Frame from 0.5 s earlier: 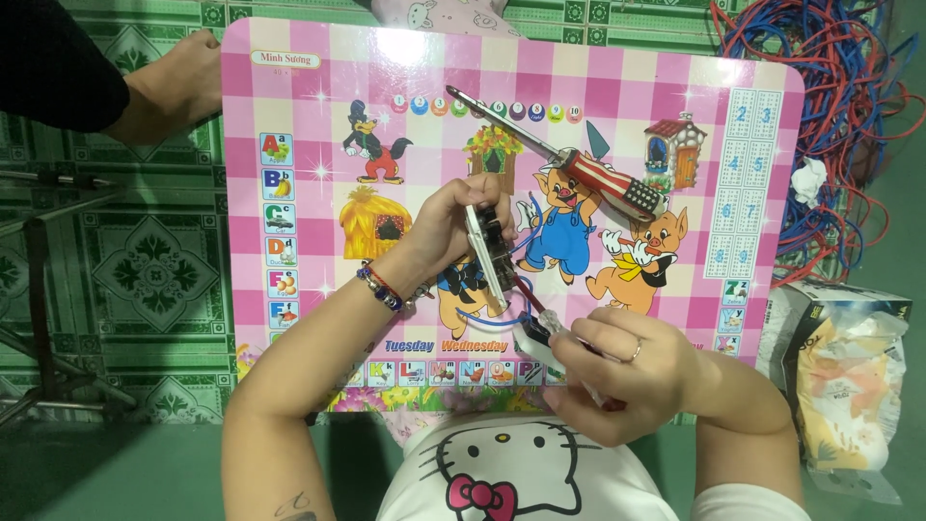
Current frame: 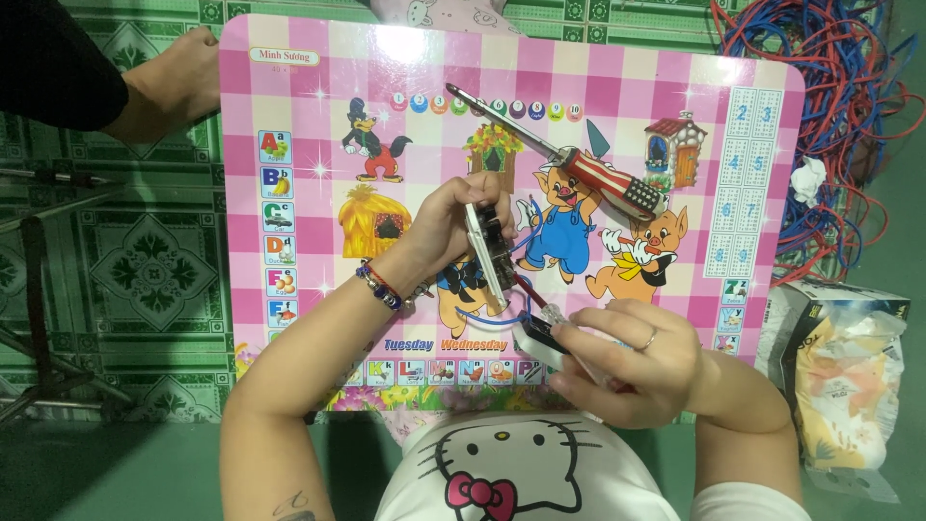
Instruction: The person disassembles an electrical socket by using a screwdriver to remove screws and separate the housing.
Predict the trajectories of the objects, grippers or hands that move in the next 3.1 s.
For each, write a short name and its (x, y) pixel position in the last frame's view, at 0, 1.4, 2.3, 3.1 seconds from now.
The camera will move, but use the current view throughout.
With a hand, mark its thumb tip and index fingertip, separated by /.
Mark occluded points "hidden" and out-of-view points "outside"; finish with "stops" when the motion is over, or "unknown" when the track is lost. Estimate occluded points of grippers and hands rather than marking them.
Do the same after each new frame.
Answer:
clear-handled screwdriver with red shaft: (557, 323) (569, 328) stops
right hand: (557, 377)/(564, 338) (573, 354)/(599, 344) (567, 352)/(590, 338) (568, 347)/(593, 332)

